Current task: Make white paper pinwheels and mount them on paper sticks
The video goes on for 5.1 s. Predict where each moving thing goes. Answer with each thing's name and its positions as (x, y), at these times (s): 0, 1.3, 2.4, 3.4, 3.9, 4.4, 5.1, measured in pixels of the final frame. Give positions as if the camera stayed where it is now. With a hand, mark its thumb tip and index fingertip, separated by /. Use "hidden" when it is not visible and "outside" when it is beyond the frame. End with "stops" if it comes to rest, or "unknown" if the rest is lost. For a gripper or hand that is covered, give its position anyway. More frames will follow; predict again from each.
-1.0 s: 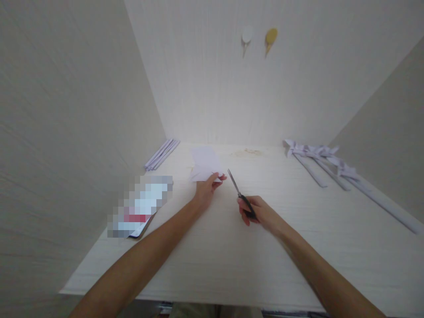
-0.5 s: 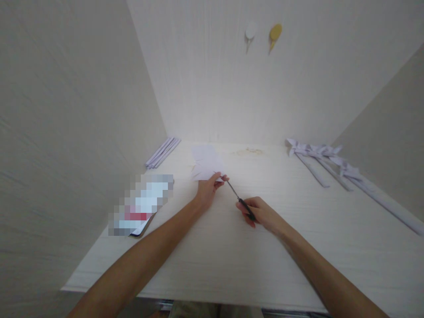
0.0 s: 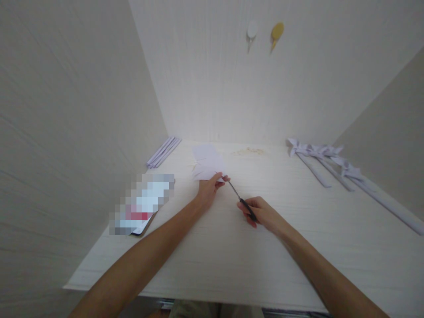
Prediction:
white paper square with slits: (209, 169) (209, 169) (209, 170) (209, 170) (230, 173) (227, 174) (238, 173)
black-handled scissors: (242, 201) (242, 200) (242, 200) (242, 197) (260, 182) (259, 183) (265, 181)
left hand: (223, 173)/(222, 172) (223, 173)/(222, 173) (223, 173)/(222, 174) (222, 173)/(222, 173) (241, 187)/(240, 189) (239, 186)/(238, 189) (227, 174)/(228, 178)
right hand: (235, 203)/(248, 217) (235, 204)/(248, 216) (235, 203)/(247, 216) (235, 205)/(247, 214) (244, 190)/(249, 192) (241, 194)/(247, 193) (248, 187)/(255, 190)

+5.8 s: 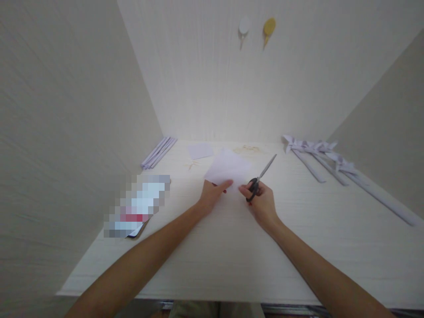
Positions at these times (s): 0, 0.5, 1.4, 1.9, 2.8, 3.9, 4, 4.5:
white paper square with slits: (229, 170) (228, 170) (228, 170) (229, 171) (204, 165) stops
black-handled scissors: (258, 180) (257, 180) (258, 181) (258, 181) (239, 192) (239, 198) stops
left hand: (233, 180)/(230, 179) (235, 184)/(231, 186) (236, 185)/(231, 186) (236, 185)/(232, 188) (216, 171)/(217, 169) stops
right hand: (241, 186)/(247, 189) (239, 189)/(246, 190) (237, 191)/(245, 190) (237, 191)/(246, 190) (235, 194)/(238, 209) (235, 200)/(243, 216) stops

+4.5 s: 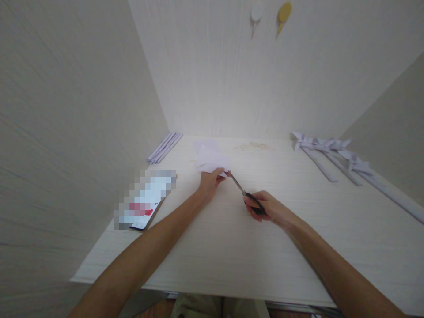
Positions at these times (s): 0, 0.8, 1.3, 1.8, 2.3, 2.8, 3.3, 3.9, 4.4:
white paper square with slits: (212, 161) (212, 161) (213, 161) (213, 161) (213, 161) (213, 161) (212, 161) (232, 169) (242, 168)
black-handled scissors: (246, 194) (247, 194) (246, 193) (246, 194) (246, 194) (246, 194) (246, 194) (265, 178) (267, 177)
left hand: (225, 168)/(224, 165) (225, 168)/(225, 166) (225, 168)/(225, 166) (225, 168)/(224, 166) (224, 168)/(224, 165) (225, 168)/(224, 166) (225, 168)/(225, 166) (242, 180)/(240, 182) (232, 171)/(232, 173)
right hand: (242, 196)/(250, 213) (242, 197)/(252, 213) (242, 196)/(251, 212) (242, 196)/(252, 212) (242, 196)/(253, 212) (243, 197)/(254, 213) (241, 197)/(251, 213) (247, 185)/(252, 187) (248, 186)/(258, 185)

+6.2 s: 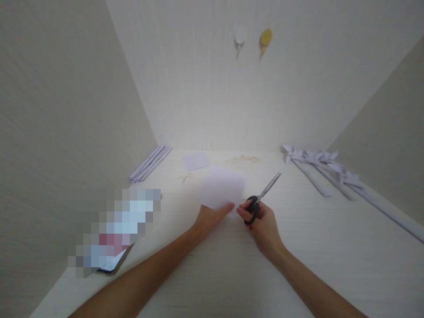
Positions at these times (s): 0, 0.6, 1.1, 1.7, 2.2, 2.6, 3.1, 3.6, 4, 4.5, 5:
white paper square with slits: (223, 189) (221, 189) (224, 189) (224, 190) (225, 190) (211, 183) (197, 177) stops
black-handled scissors: (258, 200) (256, 203) (256, 203) (256, 202) (255, 202) (245, 201) (234, 220) stops
left hand: (232, 202)/(229, 199) (232, 202)/(229, 205) (233, 203)/(231, 198) (233, 204)/(231, 199) (233, 205)/(231, 200) (224, 194)/(225, 199) (213, 183)/(214, 186) (215, 185)/(217, 188) stops
right hand: (237, 210)/(243, 209) (232, 216)/(241, 212) (233, 213)/(242, 212) (233, 214)/(242, 211) (233, 214)/(243, 213) (233, 209)/(237, 212) (227, 224)/(241, 242) stops

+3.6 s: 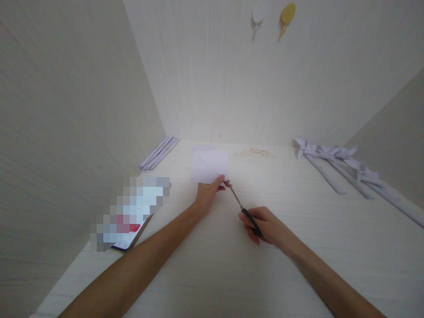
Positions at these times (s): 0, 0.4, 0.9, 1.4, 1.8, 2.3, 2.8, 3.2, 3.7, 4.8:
white paper square with slits: (209, 167) (211, 168) (210, 167) (209, 168) (209, 168) (209, 168) (209, 168) (212, 169) (229, 184) (228, 182)
black-handled scissors: (244, 211) (244, 211) (244, 210) (244, 211) (244, 210) (244, 210) (244, 211) (246, 204) (268, 194) (264, 193)
left hand: (224, 175)/(226, 178) (225, 175)/(227, 179) (225, 175)/(226, 179) (224, 175)/(226, 178) (224, 175)/(226, 178) (224, 175)/(226, 179) (224, 175)/(226, 178) (226, 177)/(227, 180) (243, 194)/(243, 192) (240, 192)/(241, 189)
right hand: (237, 214)/(249, 231) (236, 214)/(249, 231) (237, 215)/(249, 230) (236, 215)/(249, 231) (236, 215)/(249, 231) (237, 216)/(248, 231) (237, 217)/(249, 232) (238, 209)/(248, 222) (244, 203)/(253, 202) (243, 201)/(250, 200)

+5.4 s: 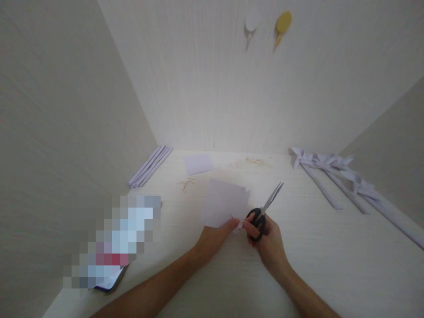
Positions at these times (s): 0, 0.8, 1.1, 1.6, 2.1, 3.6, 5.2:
black-handled scissors: (262, 213) (259, 216) (260, 216) (259, 212) (256, 174) hidden (233, 156)
right hand: (241, 222)/(249, 223) (237, 231)/(246, 224) (237, 231)/(245, 225) (243, 219)/(245, 219) (264, 180)/(262, 180) unknown

